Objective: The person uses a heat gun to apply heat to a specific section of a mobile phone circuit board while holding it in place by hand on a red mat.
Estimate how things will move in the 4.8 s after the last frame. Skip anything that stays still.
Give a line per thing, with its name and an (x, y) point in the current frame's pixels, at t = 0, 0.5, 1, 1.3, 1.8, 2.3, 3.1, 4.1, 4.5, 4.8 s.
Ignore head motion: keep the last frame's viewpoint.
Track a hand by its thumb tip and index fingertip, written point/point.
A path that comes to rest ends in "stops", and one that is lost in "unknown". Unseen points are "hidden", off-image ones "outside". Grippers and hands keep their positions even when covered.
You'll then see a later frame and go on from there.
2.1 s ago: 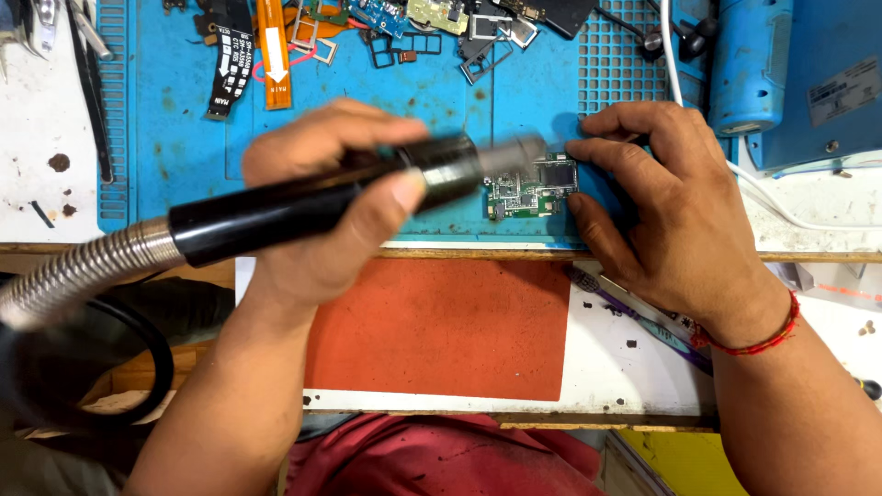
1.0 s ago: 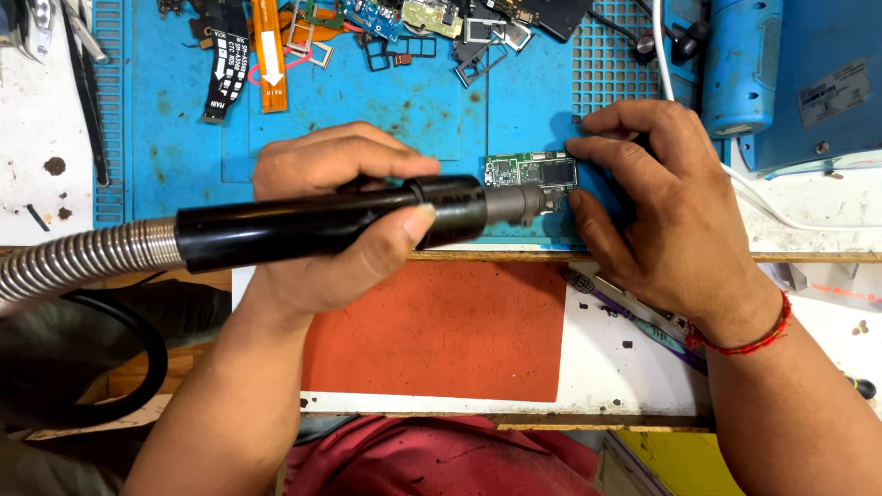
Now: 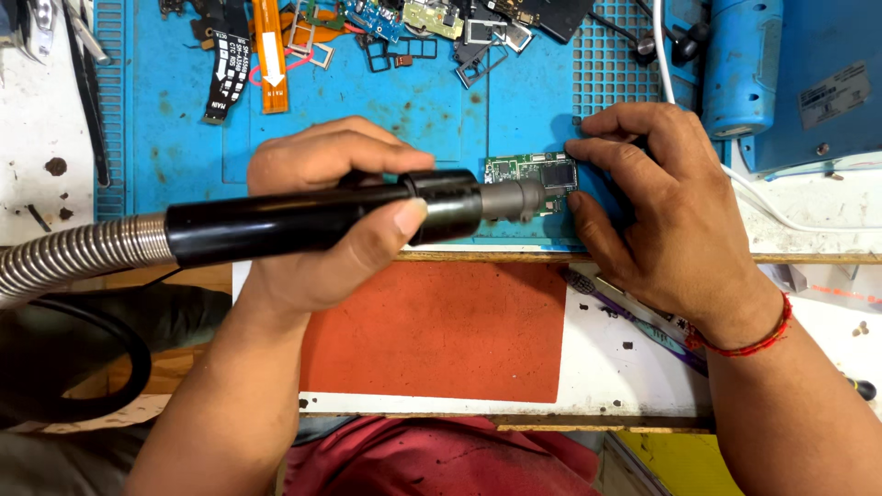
left hand: (420, 217)/(419, 171) (428, 213)/(420, 163) (425, 216)/(417, 169) (428, 221)/(422, 167) (412, 207)/(406, 168) (422, 231)/(417, 182) (412, 215)/(409, 169) (422, 228)/(417, 180) (412, 203)/(403, 155) (407, 205)/(399, 163)

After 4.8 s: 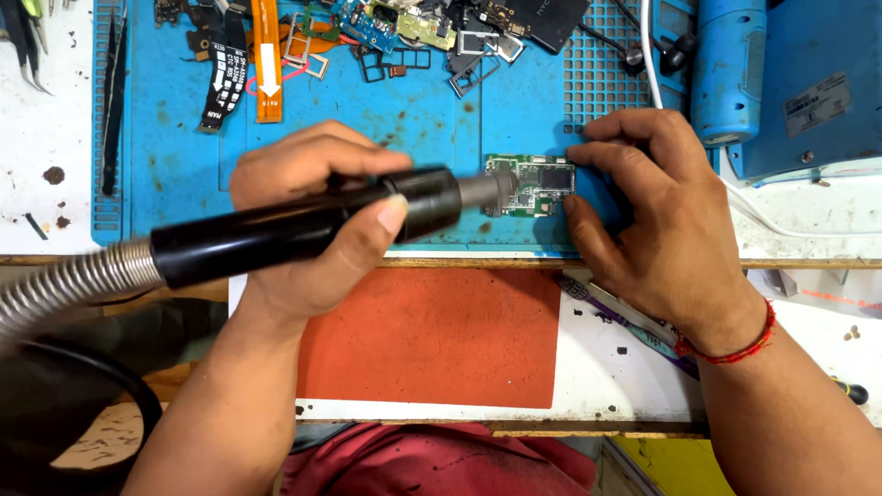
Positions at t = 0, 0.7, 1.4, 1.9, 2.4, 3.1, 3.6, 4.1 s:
black heat gun with metal hose: (328, 223) (315, 216) (306, 202) (327, 226) (321, 219) (332, 206) (351, 233) (343, 220)
small green phone circuit board: (531, 186) (539, 183) (540, 181) (543, 179) (532, 193) (523, 195) (517, 201) (514, 203)
left hand: (402, 213)/(395, 174) (378, 199)/(385, 178) (365, 179)/(368, 149) (392, 212)/(393, 184) (394, 208)/(393, 163) (398, 193)/(394, 153) (417, 224)/(416, 176) (416, 213)/(405, 165)
right hand: (570, 204)/(577, 155) (549, 218)/(562, 149) (554, 220)/(544, 186) (554, 213)/(573, 143) (552, 226)/(564, 149) (572, 210)/(566, 157) (567, 218)/(557, 166) (562, 217)/(553, 166)

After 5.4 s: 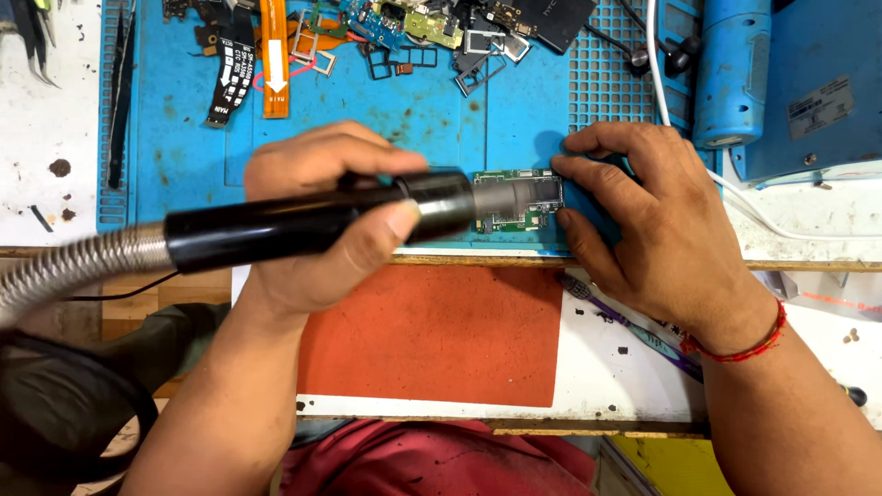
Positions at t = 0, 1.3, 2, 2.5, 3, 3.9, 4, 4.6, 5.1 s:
black heat gun with metal hose: (342, 219) (322, 208) (341, 210) (345, 220) (345, 223) (339, 215) (348, 228) (338, 202) (338, 204)
left hand: (409, 218)/(409, 170) (388, 200)/(392, 164) (405, 201)/(399, 162) (407, 205)/(405, 169) (415, 213)/(410, 169) (412, 215)/(411, 166) (411, 221)/(411, 171) (403, 200)/(400, 159) (409, 207)/(403, 161)

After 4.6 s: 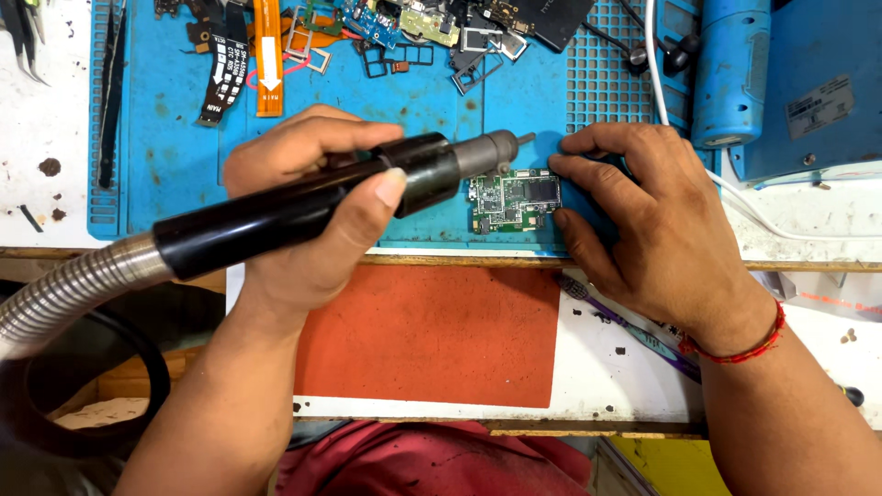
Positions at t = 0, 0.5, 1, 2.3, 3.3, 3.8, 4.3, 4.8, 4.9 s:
black heat gun with metal hose: (335, 203) (335, 205) (342, 212) (333, 206) (328, 207) (339, 222) (339, 223) (334, 222) (341, 227)
left hand: (401, 201)/(398, 159) (407, 208)/(401, 162) (410, 213)/(406, 171) (393, 200)/(394, 160) (395, 202)/(395, 163) (404, 214)/(404, 169) (405, 217)/(406, 180) (399, 225)/(403, 181) (406, 226)/(406, 185)

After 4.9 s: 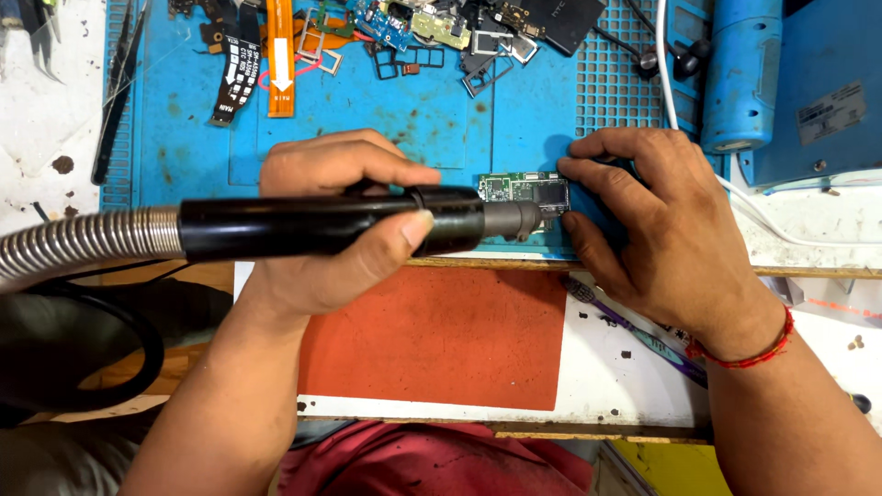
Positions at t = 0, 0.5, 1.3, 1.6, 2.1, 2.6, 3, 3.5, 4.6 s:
black heat gun with metal hose: (353, 225) (348, 224) (345, 215) (354, 216) (350, 223) (350, 223) (356, 216) (361, 228) (341, 208)
left hand: (417, 224)/(417, 184) (412, 217)/(413, 178) (412, 210)/(413, 179) (417, 211)/(415, 173) (423, 222)/(420, 173) (423, 218)/(421, 174) (424, 218)/(420, 172) (425, 223)/(423, 178) (408, 202)/(409, 166)

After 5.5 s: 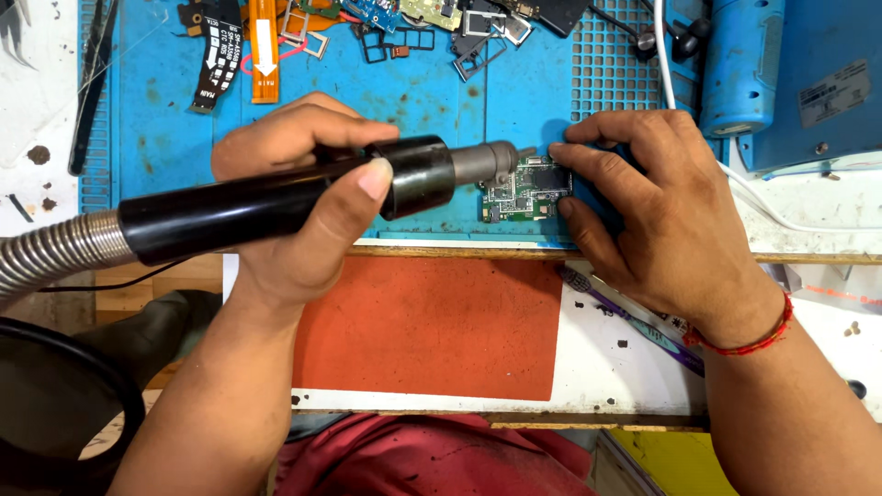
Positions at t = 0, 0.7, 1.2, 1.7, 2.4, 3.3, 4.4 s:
black heat gun with metal hose: (314, 198) (335, 206) (341, 222) (335, 221) (305, 208) (322, 211) (323, 204)
small green phone circuit board: (526, 190) (526, 191) (524, 189) (525, 190) (544, 183) stops
left hand: (395, 190)/(395, 153) (407, 196)/(398, 153) (410, 208)/(404, 161) (404, 205)/(397, 161) (377, 184)/(380, 153) (382, 184)/(381, 149) (392, 187)/(390, 153)
right hand: (571, 203)/(558, 150) (570, 203)/(556, 151) (573, 205)/(560, 152) (572, 205)/(560, 153) (557, 214)/(564, 144) stops

